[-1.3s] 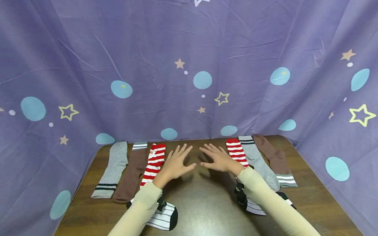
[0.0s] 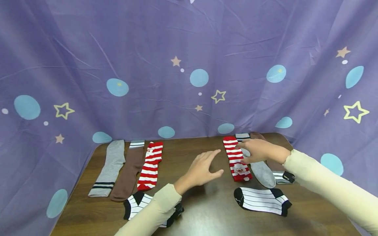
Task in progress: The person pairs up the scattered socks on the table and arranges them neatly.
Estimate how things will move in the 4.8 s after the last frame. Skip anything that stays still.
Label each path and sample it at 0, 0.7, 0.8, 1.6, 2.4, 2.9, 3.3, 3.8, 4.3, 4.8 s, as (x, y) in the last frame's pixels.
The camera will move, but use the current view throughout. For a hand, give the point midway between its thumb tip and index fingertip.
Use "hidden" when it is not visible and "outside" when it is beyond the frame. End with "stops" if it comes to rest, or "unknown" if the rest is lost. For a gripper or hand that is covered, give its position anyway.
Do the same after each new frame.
white pinstriped ankle sock: (262, 201) (262, 201) (262, 201) (262, 201) (261, 202) (261, 202) (256, 197) (253, 194) (253, 194) (246, 177)
left hand: (217, 160) (233, 178) (235, 182) (237, 192) (236, 197) (235, 194) (232, 192) (230, 190) (230, 190) (225, 176)
right hand: (234, 156) (259, 177) (261, 181) (267, 193) (271, 191) (273, 192) (267, 187) (268, 187) (269, 186) (263, 170)

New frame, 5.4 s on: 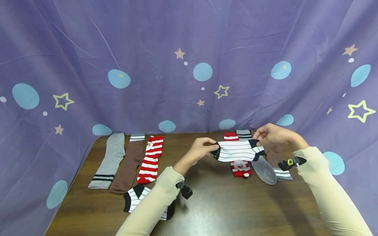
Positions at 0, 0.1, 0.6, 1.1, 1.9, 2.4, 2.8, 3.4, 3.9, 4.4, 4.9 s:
white pinstriped ankle sock: (237, 151) (234, 148) (217, 137) (206, 132) (198, 137) (198, 137) (197, 138) (193, 138) (193, 140) (193, 143) (193, 144)
left hand: (214, 146) (211, 143) (192, 132) (180, 127) (172, 131) (175, 133) (173, 134) (171, 136) (173, 138) (172, 141) (172, 143)
right hand: (252, 144) (249, 141) (233, 130) (224, 122) (214, 129) (213, 130) (210, 131) (205, 131) (204, 133) (204, 135) (204, 137)

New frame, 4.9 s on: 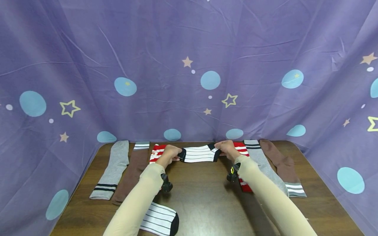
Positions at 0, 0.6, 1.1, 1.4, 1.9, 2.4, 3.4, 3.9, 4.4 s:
white pinstriped ankle sock: (158, 218) (158, 218) (158, 218) (158, 218) (158, 218) (158, 218) (158, 218) (151, 227) (152, 228)
left hand: (177, 152) (177, 151) (178, 152) (174, 153) (169, 154) (145, 166) (134, 198) (136, 205) (136, 208)
right hand: (211, 146) (210, 148) (210, 148) (211, 148) (210, 146) (192, 155) (169, 214) stops

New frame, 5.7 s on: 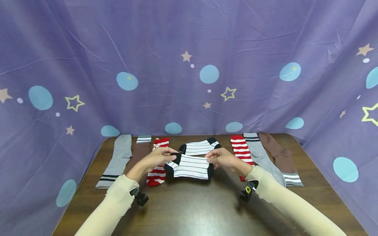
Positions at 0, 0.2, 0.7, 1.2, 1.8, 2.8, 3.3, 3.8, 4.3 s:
white pinstriped ankle sock: (190, 167) (194, 164) (196, 162) (196, 162) (197, 158) (200, 157) (201, 152) (199, 148) (198, 145)
left hand: (173, 155) (176, 153) (176, 151) (176, 150) (183, 147) (191, 145) (186, 154) (179, 147) (178, 141)
right hand: (202, 161) (205, 157) (207, 155) (207, 155) (201, 148) (197, 144) (206, 137) (212, 138) (213, 137)

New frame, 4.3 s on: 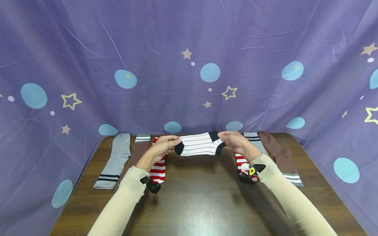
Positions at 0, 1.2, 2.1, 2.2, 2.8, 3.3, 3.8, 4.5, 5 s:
right hand: (213, 136) (211, 133) (211, 137) (211, 137) (211, 137) (212, 140) (213, 143) stops

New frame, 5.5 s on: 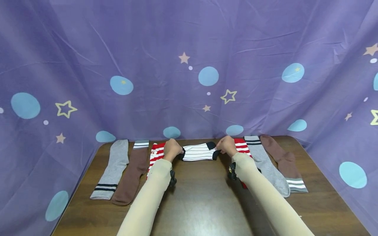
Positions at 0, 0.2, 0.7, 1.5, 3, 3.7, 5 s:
left hand: (177, 151) (176, 151) (176, 149) (176, 148) (180, 145) (215, 159) (236, 177)
right hand: (212, 149) (212, 149) (212, 148) (212, 148) (213, 145) (228, 139) (232, 150)

